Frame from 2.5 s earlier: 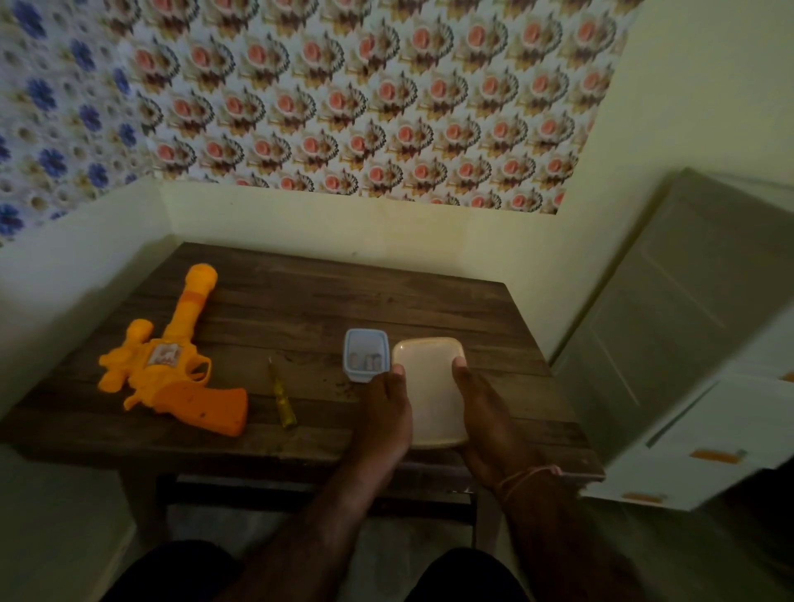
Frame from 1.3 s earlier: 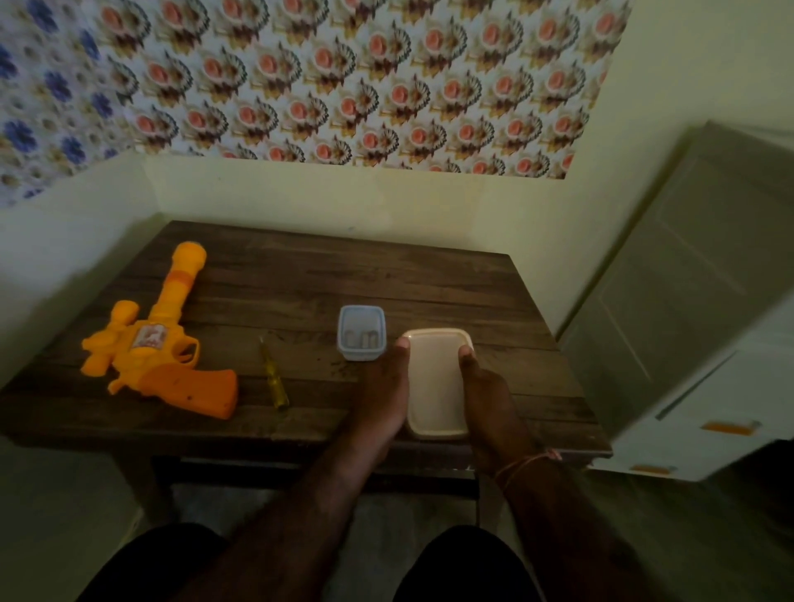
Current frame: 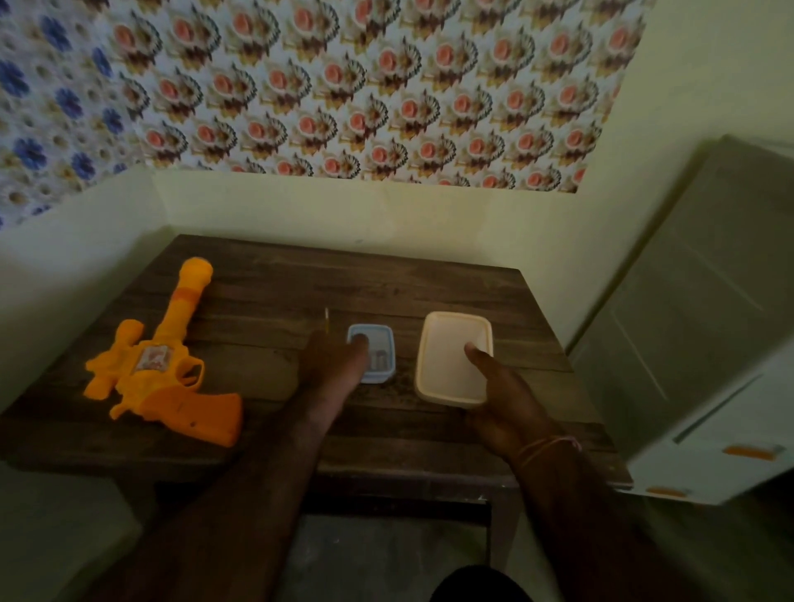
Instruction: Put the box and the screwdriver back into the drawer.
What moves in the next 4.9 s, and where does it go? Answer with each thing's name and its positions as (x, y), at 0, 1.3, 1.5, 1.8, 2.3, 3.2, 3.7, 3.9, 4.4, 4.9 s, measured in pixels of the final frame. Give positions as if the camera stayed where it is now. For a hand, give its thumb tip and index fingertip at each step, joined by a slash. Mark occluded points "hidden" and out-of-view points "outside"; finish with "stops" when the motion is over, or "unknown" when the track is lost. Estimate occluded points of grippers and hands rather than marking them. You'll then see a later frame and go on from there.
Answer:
beige lidded plastic box: (453, 359) (526, 124) (670, 35) outside outside outside stops
small blue box of batteries: (371, 353) (420, 90) outside outside outside outside outside stops
yellow screwdriver: (326, 329) (365, 74) outside outside outside outside outside outside outside outside
ribbed white drawer flap with orange handle: (752, 412) (752, 412) (752, 412) (752, 412) (752, 412) (752, 412) (752, 412) (752, 412) (752, 412) outside
left hand: (360, 334)/(331, 333) (406, 78)/(401, 100) outside/(546, 1) outside outside outside outside outside outside outside
right hand: (459, 346)/(456, 350) (559, 125)/(556, 121) (710, 35)/(697, 48) outside outside outside outside outside outside outside

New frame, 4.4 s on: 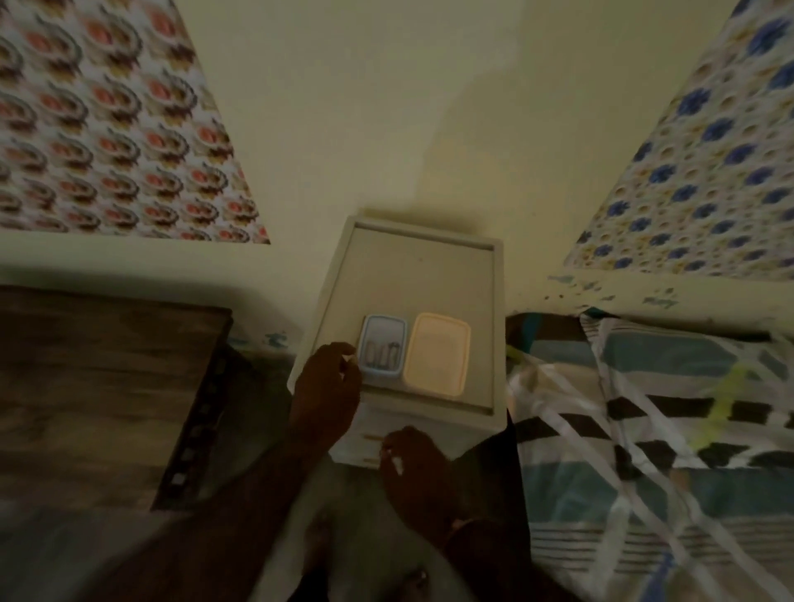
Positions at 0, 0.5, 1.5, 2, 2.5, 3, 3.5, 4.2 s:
yellow screwdriver: (360, 341) (360, 341) (360, 341) (360, 341) (360, 341) (360, 341) (353, 335) (357, 316)
ribbed white drawer flap with orange handle: (378, 426) (396, 422) (390, 470) (405, 434) (395, 420) stops
left hand: (352, 359)/(352, 350) (333, 490)/(334, 480) (331, 566)/(354, 470) (344, 468)/(348, 378) (355, 450)/(350, 362) (361, 377)/(344, 322) (358, 346)/(356, 322) (380, 328)/(351, 339)
right hand: (385, 443)/(382, 440) (381, 477)/(389, 436) (354, 566)/(369, 545) (377, 459)/(383, 458) (379, 463)/(386, 445) (412, 408)/(415, 414) (448, 350)/(472, 337) (451, 346)/(464, 341)

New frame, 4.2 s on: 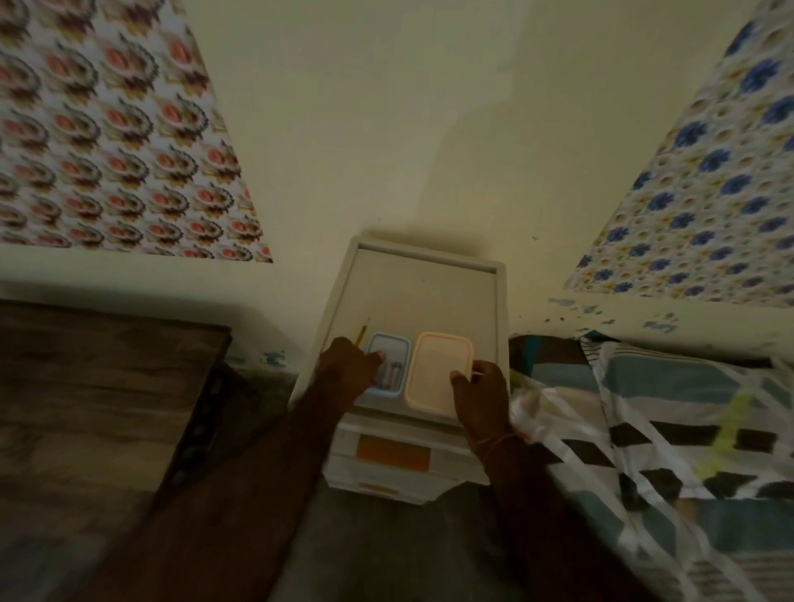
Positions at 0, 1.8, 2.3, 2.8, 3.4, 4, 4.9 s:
beige lidded plastic box: (439, 374) hidden hidden (407, 463) hidden hidden hidden
small blue box of batteries: (388, 365) hidden hidden (374, 450) hidden hidden hidden
yellow screwdriver: (360, 338) hidden hidden (355, 452) hidden hidden hidden
ribbed white drawer flap with orange handle: (395, 448) (395, 448) (395, 448) (395, 448) (387, 441) (383, 507) (393, 450)

